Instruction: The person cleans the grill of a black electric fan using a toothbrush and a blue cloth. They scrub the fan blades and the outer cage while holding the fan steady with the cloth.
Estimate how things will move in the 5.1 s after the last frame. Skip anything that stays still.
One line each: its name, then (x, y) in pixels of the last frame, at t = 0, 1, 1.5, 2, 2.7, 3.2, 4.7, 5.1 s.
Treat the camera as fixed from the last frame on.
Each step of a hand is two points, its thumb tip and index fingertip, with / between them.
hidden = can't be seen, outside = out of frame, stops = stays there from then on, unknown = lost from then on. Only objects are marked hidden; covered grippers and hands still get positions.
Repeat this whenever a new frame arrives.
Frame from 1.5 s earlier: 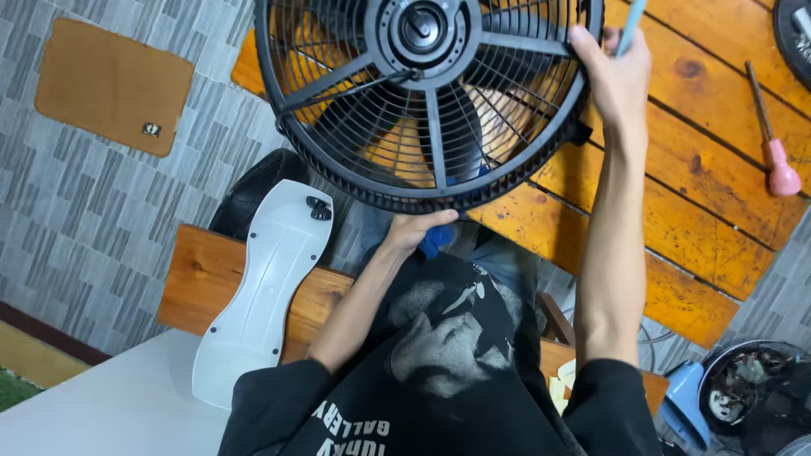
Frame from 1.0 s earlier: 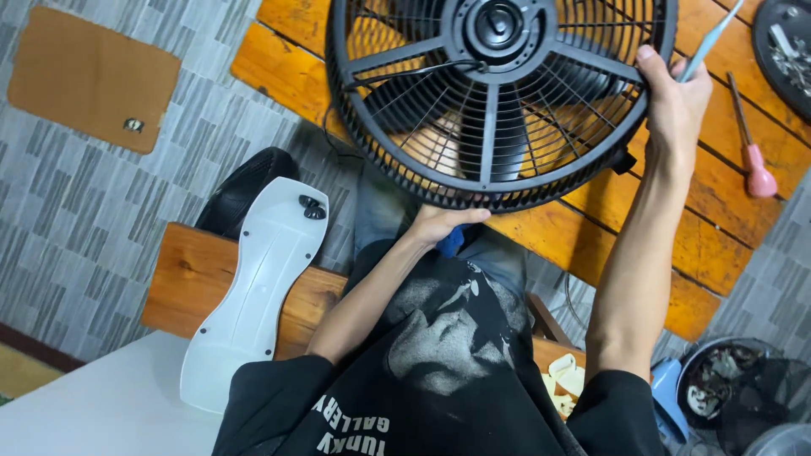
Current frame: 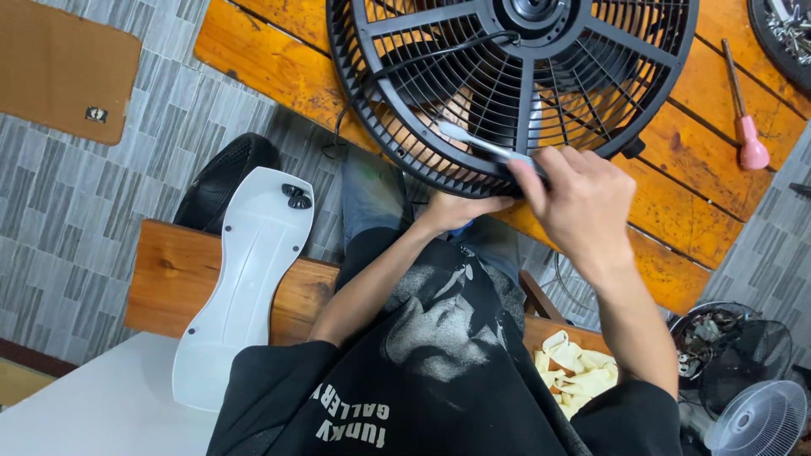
black electric fan: (513, 70) (513, 78) (511, 85) (505, 84) (505, 79) (507, 73) stops
light blue toothbrush: (504, 153) (619, 175) (612, 178) (518, 110) (515, 99) (500, 82) (520, 129) (512, 125)
left hand: (507, 194)/(510, 183) (494, 196)/(493, 174) (513, 195)/(510, 170) (510, 197)/(507, 166) (509, 196)/(504, 170) (508, 197)/(503, 167) (502, 196)/(500, 170) (506, 192)/(505, 174)
right hand: (515, 160)/(542, 171) (634, 191)/(632, 209) (630, 195)/(624, 207) (527, 118)/(540, 119) (526, 109)/(535, 111) (509, 97)/(521, 100) (534, 144)/(542, 146) (529, 143)/(538, 150)

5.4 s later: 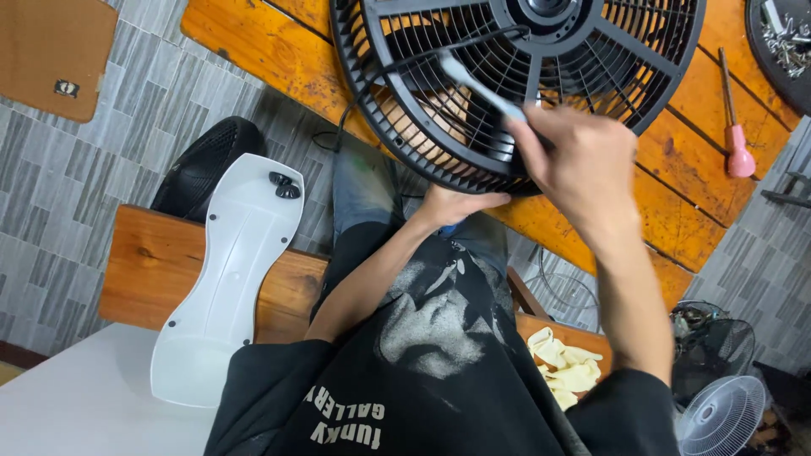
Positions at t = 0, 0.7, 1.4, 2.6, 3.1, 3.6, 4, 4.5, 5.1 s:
light blue toothbrush: (501, 103) (490, 239) (504, 124) (490, 114) (495, 125) (472, 111) (499, 138) (515, 145) (518, 162)
blue cloth: (449, 229) (476, 218) (467, 222) (469, 222) (467, 221) (466, 223) (470, 218) stops
right hand: (514, 120)/(524, 137) (490, 248)/(495, 247) (518, 141)/(521, 133) (502, 135)/(505, 132) (507, 145)/(512, 157) (481, 128)/(488, 130) (515, 160)/(518, 163) (529, 160)/(529, 156) (526, 179)/(529, 173)

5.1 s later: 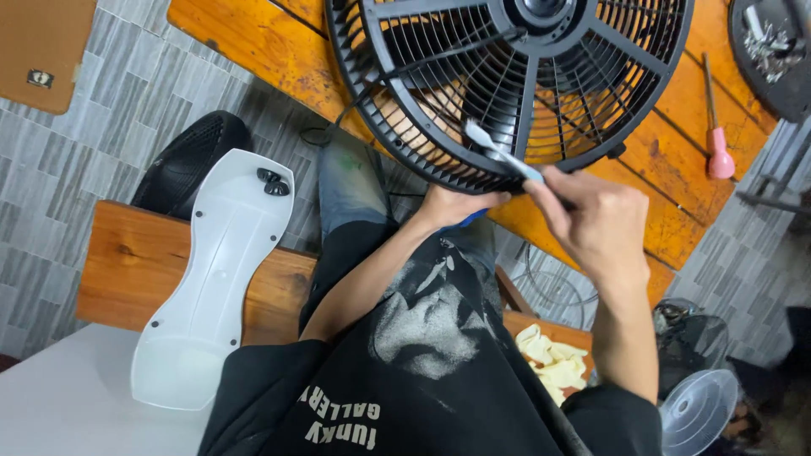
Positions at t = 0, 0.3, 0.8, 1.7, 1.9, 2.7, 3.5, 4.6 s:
light blue toothbrush: (517, 163) (528, 159) (518, 149) (524, 172) (485, 149) (428, 65) (463, 123) (521, 48)
left hand: (511, 193)/(504, 181) (508, 194)/(499, 181) (508, 191)/(502, 182) (509, 192)/(504, 175) (494, 200)/(505, 191) (499, 197)/(489, 181) (506, 197)/(499, 183) (506, 197)/(504, 169)
right hand: (525, 180)/(527, 175) (538, 177)/(541, 172) (530, 165)/(529, 164) (533, 191)/(540, 184) (497, 166)/(502, 159) (434, 95)/(450, 110) (475, 146)/(482, 141) (527, 68)/(540, 93)

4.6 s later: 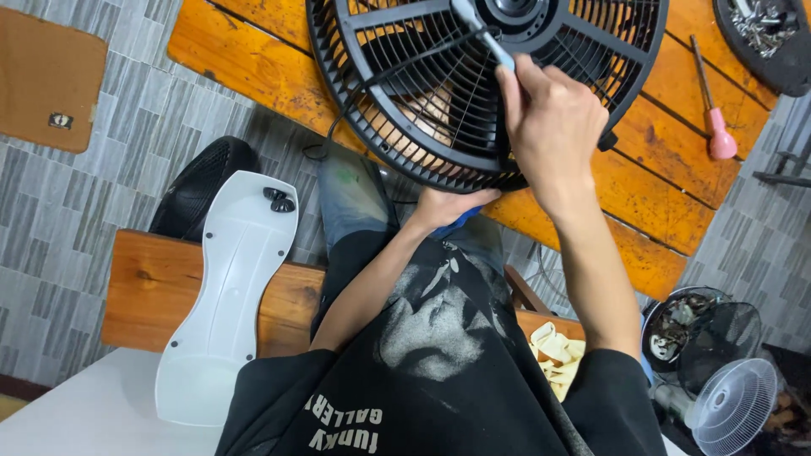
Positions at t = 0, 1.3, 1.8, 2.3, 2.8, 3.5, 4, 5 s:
black electric fan: (488, 70) (489, 71) (493, 71) (494, 67) (502, 75) (508, 74) (497, 76) (488, 73)
light blue toothbrush: (494, 46) (559, 84) (532, 110) (547, 126) (525, 121) (535, 124) (541, 148) (538, 181)
blue cloth: (456, 222) (463, 222) (464, 221) (466, 219) (476, 216) (483, 216) (474, 216) (470, 215)
right hand: (502, 65)/(519, 88) (570, 98)/(578, 95) (543, 127)/(540, 116) (564, 144)/(560, 133) (538, 134)/(534, 126) (555, 137)/(549, 135) (559, 167)/(554, 160) (554, 203)/(555, 190)

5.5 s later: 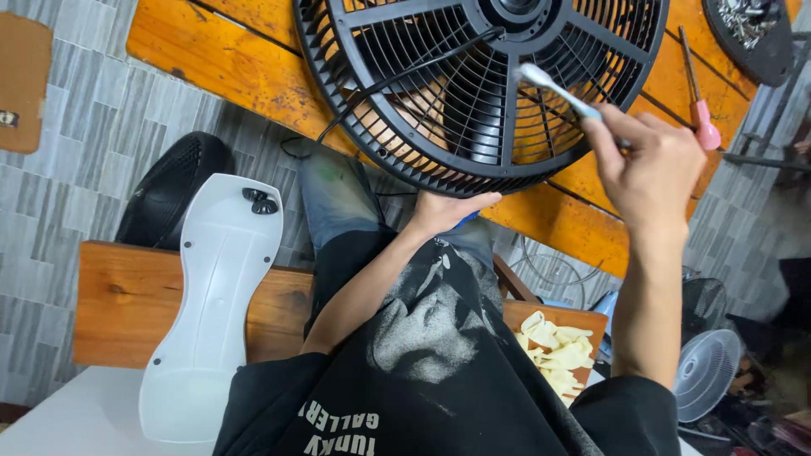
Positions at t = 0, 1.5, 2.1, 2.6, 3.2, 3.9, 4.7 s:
black electric fan: (484, 68) (493, 65) (491, 64) (494, 70) (503, 72) (496, 70) (491, 71)
light blue toothbrush: (575, 103) (570, 170) (469, 49) (492, 183) (444, 147) (442, 159) (434, 158)
blue cloth: (466, 219) (419, 211) (421, 218) (421, 219) (415, 214) (413, 214) (402, 213)
left hand: (498, 197)/(492, 173) (440, 182)/(425, 145) (450, 189)/(436, 162) (440, 190)/(434, 180) (433, 187)/(431, 178) (436, 190)/(435, 177) (410, 181)/(410, 176)
right hand: (589, 115)/(593, 114) (584, 191)/(581, 181) (485, 83)/(486, 64) (511, 205)/(506, 187) (466, 169)/(462, 158) (462, 185)/(467, 178) (446, 188)/(453, 168)

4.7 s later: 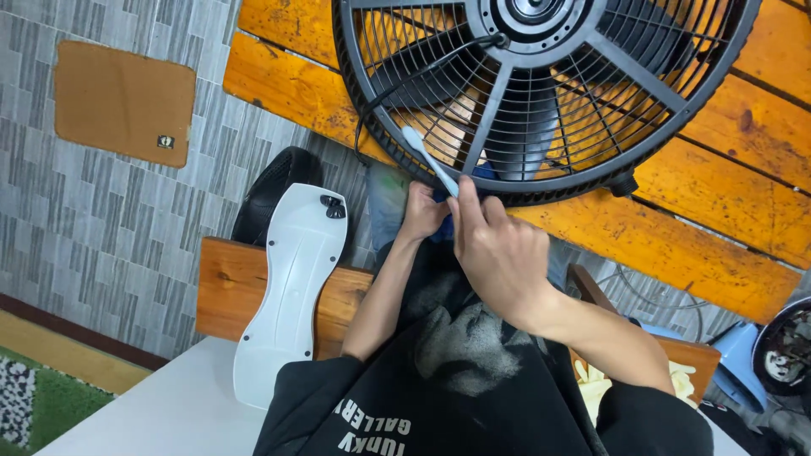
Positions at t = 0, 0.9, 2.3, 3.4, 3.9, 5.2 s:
black electric fan: (539, 73) (531, 77) (527, 67) (526, 62) (526, 69) (525, 72)
light blue toothbrush: (441, 172) (494, 225) (568, 221) (562, 173) (516, 159) (496, 167)
blue cloth: (445, 222) (435, 217) (465, 218) (464, 208) (456, 207) (460, 203)
left hand: (454, 191)/(454, 185) (443, 186)/(441, 176) (449, 189)/(456, 191) (462, 178)/(455, 157) (437, 159)/(440, 171) (441, 174)/(442, 187)
right hand: (453, 202)/(462, 181) (517, 255)/(514, 231) (588, 245)/(580, 221) (594, 189)/(597, 167) (550, 171)/(536, 161) (528, 188)/(525, 181)

